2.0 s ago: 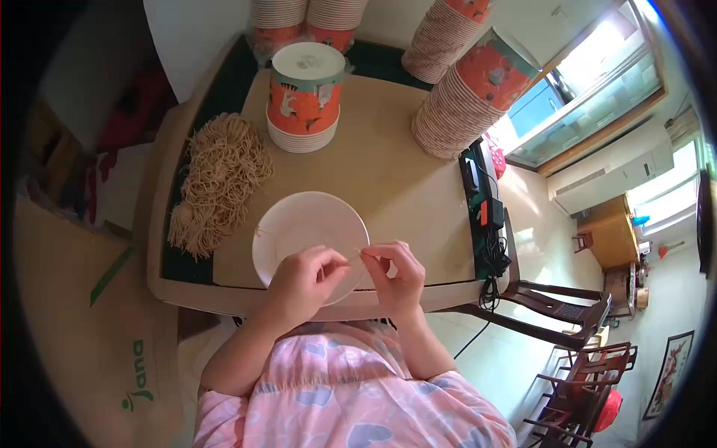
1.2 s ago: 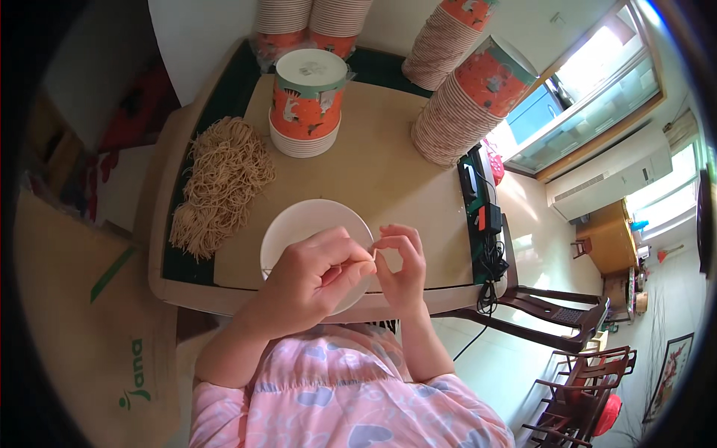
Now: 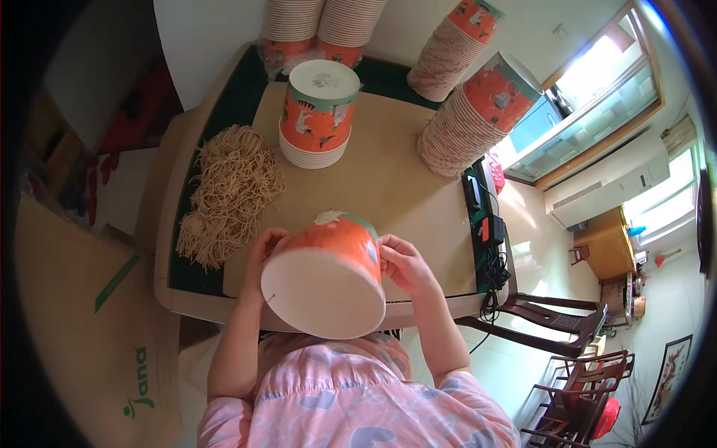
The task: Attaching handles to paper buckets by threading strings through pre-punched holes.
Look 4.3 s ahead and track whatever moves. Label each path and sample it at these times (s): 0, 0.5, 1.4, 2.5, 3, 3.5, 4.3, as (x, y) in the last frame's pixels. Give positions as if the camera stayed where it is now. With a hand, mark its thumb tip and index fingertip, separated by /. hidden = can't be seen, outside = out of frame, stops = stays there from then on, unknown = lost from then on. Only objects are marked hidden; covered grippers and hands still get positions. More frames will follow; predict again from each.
orange printed paper bucket: (325, 274) (451, 73) (505, 46) (536, 70) (535, 69) (517, 83) (503, 90)
left hand: (287, 241)/(289, 238) (294, 247)/(289, 235) (310, 274)/(309, 267) stops
right hand: (384, 246)/(375, 246) (520, 97)/(519, 91) (562, 57)/(560, 50) (578, 85)/(576, 83) (574, 70)/(573, 67) (554, 80)/(552, 79) (536, 91)/(536, 87)

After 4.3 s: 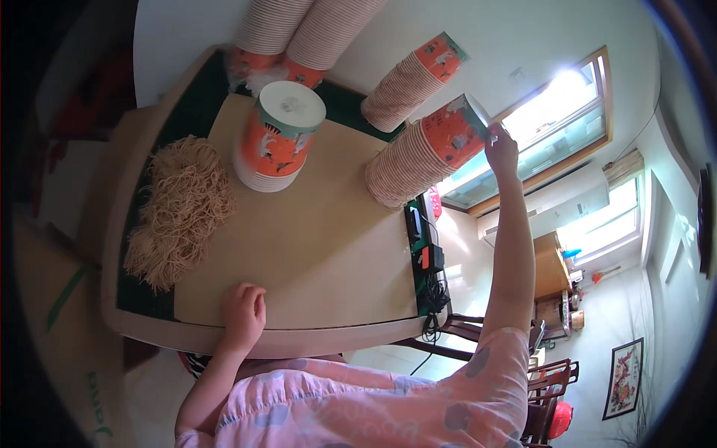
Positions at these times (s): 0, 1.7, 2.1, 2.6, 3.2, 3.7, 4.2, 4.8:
orange printed paper bucket: (281, 129) (363, 127) (299, 262) (316, 253) stops
left hand: (260, 299)/(260, 295) (263, 291)/(261, 288) (242, 282)/(240, 257) (272, 294)/(263, 268) outside outside outside/(270, 434) (183, 310)/(186, 309)
right hand: (489, 135)/(489, 130) (408, 173)/(410, 168) (335, 287)/(329, 284) (328, 292)/(336, 279) (326, 293)/(334, 279) (325, 293)/(334, 279) (376, 253)/(390, 243) (386, 234)/(398, 227)

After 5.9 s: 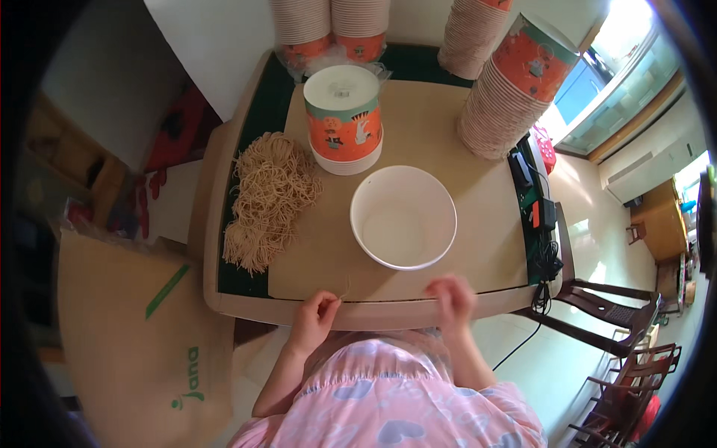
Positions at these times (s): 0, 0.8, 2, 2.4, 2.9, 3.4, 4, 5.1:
orange printed paper bucket: (403, 218) (403, 218) (403, 218) (380, 203) (375, 212) (362, 224) (362, 228) (368, 245)
tan handle string: (346, 290) (360, 304) (436, 275) (448, 266) (451, 266) (447, 266) (445, 268) (418, 260)
left hand: (342, 306)/(338, 305) (345, 319)/(344, 315) (367, 276)/(369, 269) (376, 243)/(377, 235) (365, 253)/(375, 231) (375, 266)/(380, 248) (368, 274)/(378, 255) (413, 258)/(408, 256)
right hand: (439, 281)/(433, 280) (376, 300)/(369, 299) (364, 299)/(365, 293) (403, 281)/(404, 276) (396, 253)/(397, 248) (392, 272)/(394, 268) (387, 277)/(387, 271) (424, 254)/(423, 247)

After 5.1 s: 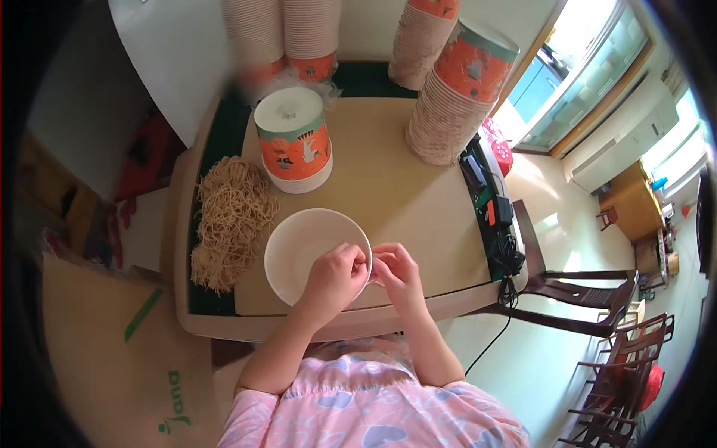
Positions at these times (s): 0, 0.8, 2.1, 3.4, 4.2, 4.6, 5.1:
tan handle string: (370, 269) (361, 265) (378, 252) (374, 261) (370, 263) (380, 263) (377, 270)
left hand: (364, 267)/(359, 266) (360, 267)/(358, 238) (371, 247)/(378, 258) (373, 252)/(372, 263) (375, 256)/(359, 263) (378, 263)/(376, 266) (371, 284)/(368, 280)
right hand: (376, 262)/(374, 256) (367, 267)/(361, 242) (383, 250)/(384, 247) (378, 268)/(380, 265) (373, 273)/(373, 268) (380, 267)/(382, 262) (381, 268)/(388, 263)

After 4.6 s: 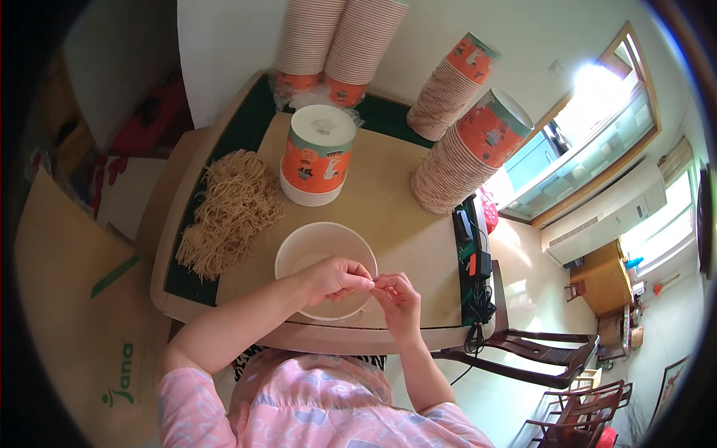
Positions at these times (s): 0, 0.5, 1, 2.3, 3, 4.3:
tan handle string: (373, 286) (369, 291) (365, 291) (369, 298) stops
left hand: (372, 285)/(369, 287) (363, 302)/(361, 298) (361, 299)/(361, 294) (361, 301)/(359, 297) (362, 303)/(360, 301) (363, 307)/(362, 303)
right hand: (371, 289)/(374, 285) (372, 290)/(379, 287) (369, 296)/(382, 282) (374, 306)/(375, 302) (370, 305)/(370, 297) (370, 300)/(371, 298)

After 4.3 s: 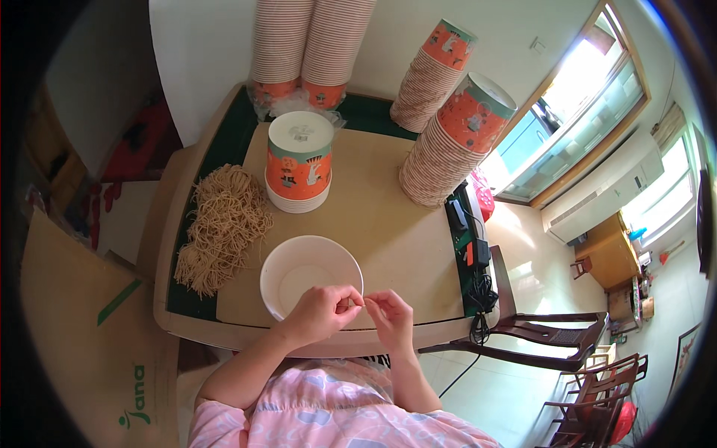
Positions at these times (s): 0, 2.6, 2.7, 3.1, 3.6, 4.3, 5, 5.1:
tan handle string: (363, 301) (356, 301) (355, 301) (348, 296) stops
left hand: (357, 309)/(356, 305) (351, 306)/(347, 305) (348, 303)/(345, 305) (339, 297)/(337, 298) stops
right hand: (366, 302)/(366, 299) (359, 304)/(361, 303) (359, 305)/(361, 303) (355, 305)/(352, 293) (346, 302)/(348, 295) (349, 299)/(347, 292) stops

